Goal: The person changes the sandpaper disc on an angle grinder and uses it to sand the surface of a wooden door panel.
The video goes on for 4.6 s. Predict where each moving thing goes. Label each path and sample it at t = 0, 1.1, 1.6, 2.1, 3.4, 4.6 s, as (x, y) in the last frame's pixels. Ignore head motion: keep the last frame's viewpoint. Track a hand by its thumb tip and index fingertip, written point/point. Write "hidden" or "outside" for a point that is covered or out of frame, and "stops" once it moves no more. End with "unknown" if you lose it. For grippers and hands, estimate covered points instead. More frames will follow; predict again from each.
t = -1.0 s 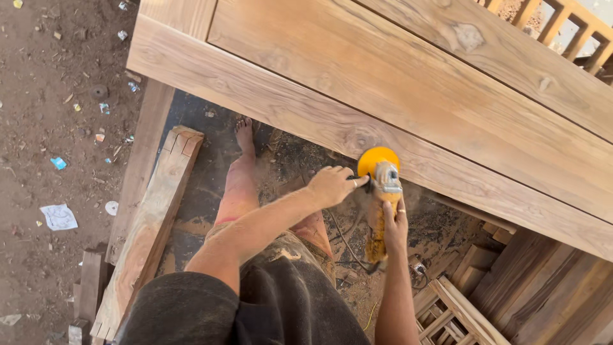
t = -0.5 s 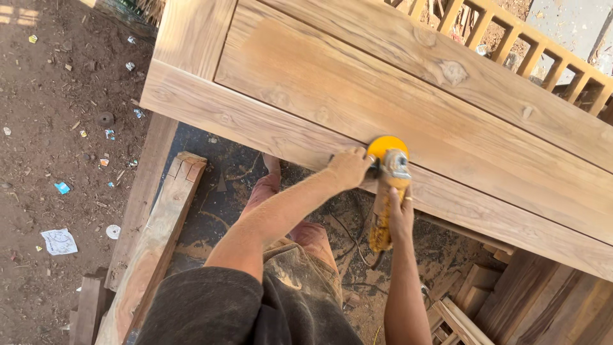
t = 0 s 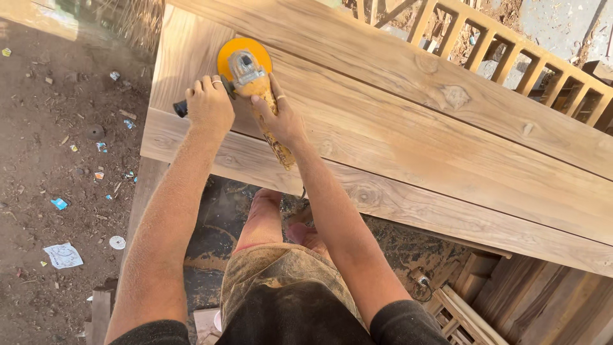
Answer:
yellow angle grinder with sanding disc: (257, 95) (501, 210) (319, 129) (263, 155) (539, 230) (443, 92)
left hand: (224, 95)/(218, 79) (485, 196)/(489, 183) (287, 130)/(282, 120) (234, 164)/(223, 149) (520, 216)/(524, 202) (411, 80)/(407, 68)
right hand: (260, 101)/(278, 76) (509, 216)/(507, 205) (321, 138)/(324, 114) (260, 167)/(272, 137) (547, 236)/(545, 224) (456, 92)/(459, 76)

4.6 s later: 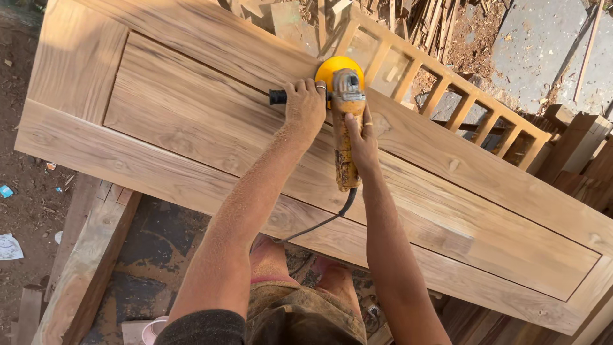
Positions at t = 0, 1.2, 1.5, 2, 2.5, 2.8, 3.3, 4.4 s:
yellow angle grinder with sanding disc: (347, 115) (552, 248) (479, 202) (369, 142) (530, 214) (590, 242) outside outside
left hand: (318, 99)/(315, 86) (527, 228)/(534, 213) (453, 184)/(452, 173) (336, 140)/(331, 125) (503, 193)/(504, 179) (565, 218)/(569, 206) outside (606, 252)/(606, 244)
right hand: (350, 117)/(363, 101) (560, 252)/(555, 240) (489, 210)/(492, 194) (385, 153)/(395, 130) (550, 221)/(550, 208) outside/(610, 241) outside outside

